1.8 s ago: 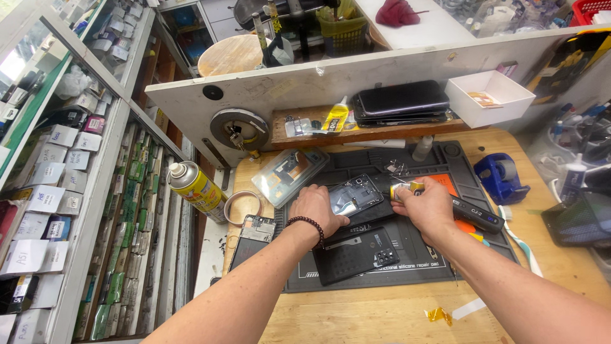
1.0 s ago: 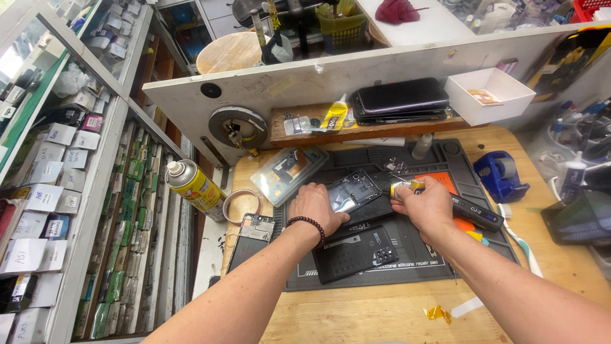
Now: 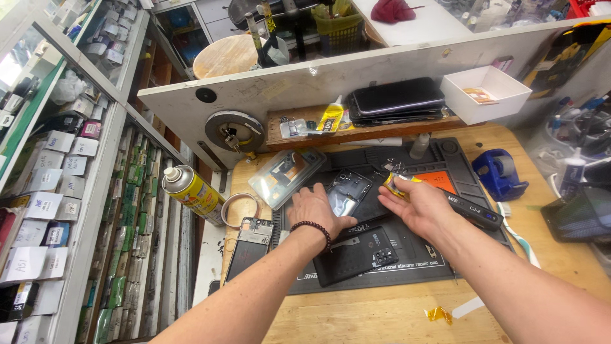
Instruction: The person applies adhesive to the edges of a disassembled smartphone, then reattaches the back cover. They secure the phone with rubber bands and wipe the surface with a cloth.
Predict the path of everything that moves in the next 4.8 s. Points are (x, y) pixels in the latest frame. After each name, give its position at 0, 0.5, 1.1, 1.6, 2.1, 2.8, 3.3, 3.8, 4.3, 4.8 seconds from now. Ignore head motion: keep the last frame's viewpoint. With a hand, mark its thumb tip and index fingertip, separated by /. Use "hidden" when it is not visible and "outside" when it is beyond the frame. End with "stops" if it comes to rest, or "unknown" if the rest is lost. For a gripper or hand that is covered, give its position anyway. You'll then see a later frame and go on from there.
yellow adhesive tube: (400, 183) (383, 169) (364, 159) (363, 159) (364, 162) (367, 166) (368, 168) (372, 173) (375, 177) (376, 178)
left hand: (355, 224)/(320, 196) (353, 220)/(330, 192) stops
right hand: (398, 179)/(394, 180) (376, 166)/(380, 165) (356, 160)/(361, 158) (355, 162)/(361, 158) (356, 164)/(362, 160) (360, 168)/(365, 165) (361, 171)/(367, 168) (364, 176)/(369, 173) (367, 179)/(372, 176) (369, 180)/(373, 176)

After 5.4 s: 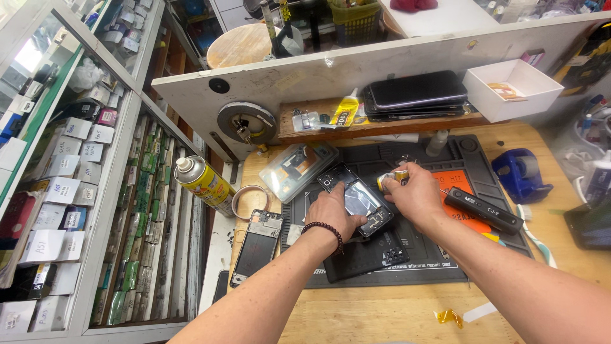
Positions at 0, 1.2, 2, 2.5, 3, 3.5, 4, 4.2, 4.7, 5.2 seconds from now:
yellow adhesive tube: (391, 178) (395, 179) (401, 181) (406, 184) (412, 189) (416, 192) (420, 198) (426, 196) (435, 190) (412, 174)
left hand: (364, 223)/(340, 183) (366, 217)/(336, 189) (366, 216)/(335, 193) (367, 216)/(336, 194) (367, 216)/(336, 194) (367, 217)/(336, 195) (368, 217)/(336, 195) (364, 212)/(336, 193) (341, 216)/(370, 163) (357, 215)/(344, 159)
right hand: (386, 180)/(391, 174) (388, 182)/(393, 177) (392, 184)/(397, 181) (398, 187)/(402, 185) (403, 191)/(408, 189) (407, 194)/(412, 192) (412, 198)/(414, 196) (422, 194)/(420, 192) (431, 187)/(429, 186) (405, 172)/(408, 170)

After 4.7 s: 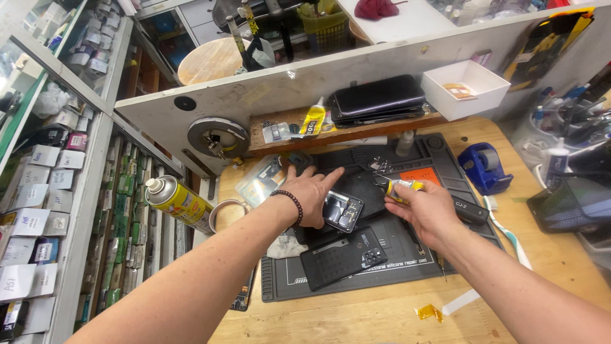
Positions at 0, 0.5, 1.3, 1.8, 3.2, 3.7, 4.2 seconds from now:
yellow adhesive tube: (403, 188) (380, 175) (349, 162) (351, 163) (365, 171) (371, 175) (375, 179)
left hand: (315, 221)/(339, 167) (330, 219)/(313, 165) (321, 213)/(321, 195) stops
right hand: (398, 186)/(397, 185) (373, 172)/(377, 171) (342, 165)/(351, 158) (344, 167)/(352, 161) (358, 174)/(366, 168) (364, 178)/(373, 175) (369, 182)/(377, 178)

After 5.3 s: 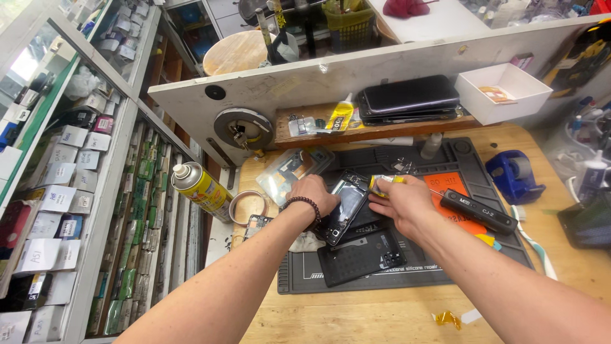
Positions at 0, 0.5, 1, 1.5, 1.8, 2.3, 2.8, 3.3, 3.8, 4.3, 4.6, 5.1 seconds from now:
yellow adhesive tube: (387, 183) (380, 175) (383, 166) (376, 165) (376, 166) (377, 169) (381, 174) (384, 179) (386, 183) stops
left hand: (337, 198)/(322, 193) (336, 205)/(326, 203) (348, 215)/(347, 189) (350, 215)/(345, 189) (349, 214)/(345, 189) (349, 215)/(345, 191) (350, 214)/(344, 192) (351, 215)/(344, 192) (352, 215)/(344, 191) (351, 214)/(343, 189) (349, 212)/(341, 187) (348, 209)/(340, 186)
right hand: (379, 181)/(381, 180) (375, 174)/(376, 172) (375, 166)/(380, 165) (367, 166)/(376, 165) (368, 167)/(376, 166) (370, 172)/(378, 168) (374, 177)/(380, 175) (376, 181)/(383, 180) (380, 186)/(385, 183) stops

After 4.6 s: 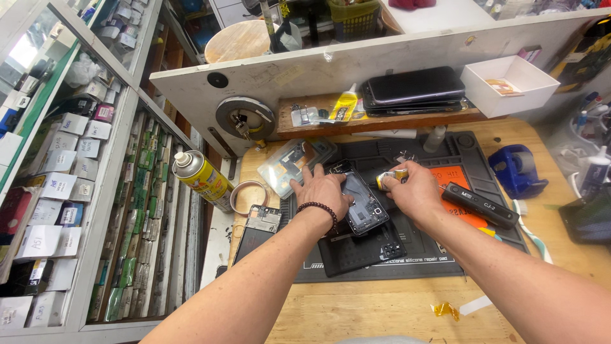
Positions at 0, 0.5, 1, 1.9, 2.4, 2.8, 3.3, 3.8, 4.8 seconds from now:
yellow adhesive tube: (390, 177) (391, 178) (392, 179) (399, 184) (403, 188) (406, 190) (410, 196) (415, 200) (401, 171)
right hand: (384, 180)/(390, 177) (384, 179)/(389, 176) (386, 181)/(391, 177) (391, 187)/(397, 182) (395, 191)/(399, 188) (398, 193)/(401, 190) (402, 200)/(405, 195) (406, 204)/(410, 201) (400, 163)/(394, 164)

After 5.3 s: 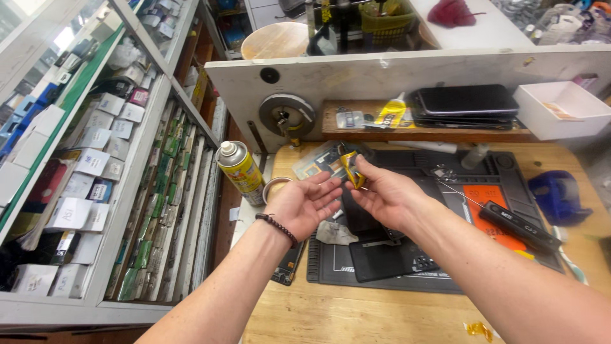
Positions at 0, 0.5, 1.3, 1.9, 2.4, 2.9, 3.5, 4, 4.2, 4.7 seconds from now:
yellow adhesive tube: (353, 169) (321, 178) (315, 203) (367, 217) (368, 214) (368, 214) (337, 197) (347, 189) (351, 191) (395, 200)
small white tube cap: hidden hidden hidden (382, 164) (382, 162) (384, 161) (361, 174) (369, 184) (372, 188) (413, 202)
left hand: (320, 186)/(328, 174) (305, 173)/(313, 176) (315, 201)/(319, 193) (368, 211)/(372, 203) (369, 207)/(372, 199) (369, 208)/(372, 200) (349, 199)/(349, 195) (355, 195)/(353, 186) (357, 195)/(356, 184) (399, 203)/(400, 193)
right hand: (361, 158)/(354, 168) (337, 162)/(330, 178) (337, 166)/(336, 158) (380, 168)/(378, 160) (381, 166)/(378, 157) (382, 166)/(380, 156) (364, 172)/(374, 191) (374, 178)/(375, 191) (374, 179)/(382, 202) (421, 201)/(419, 211)

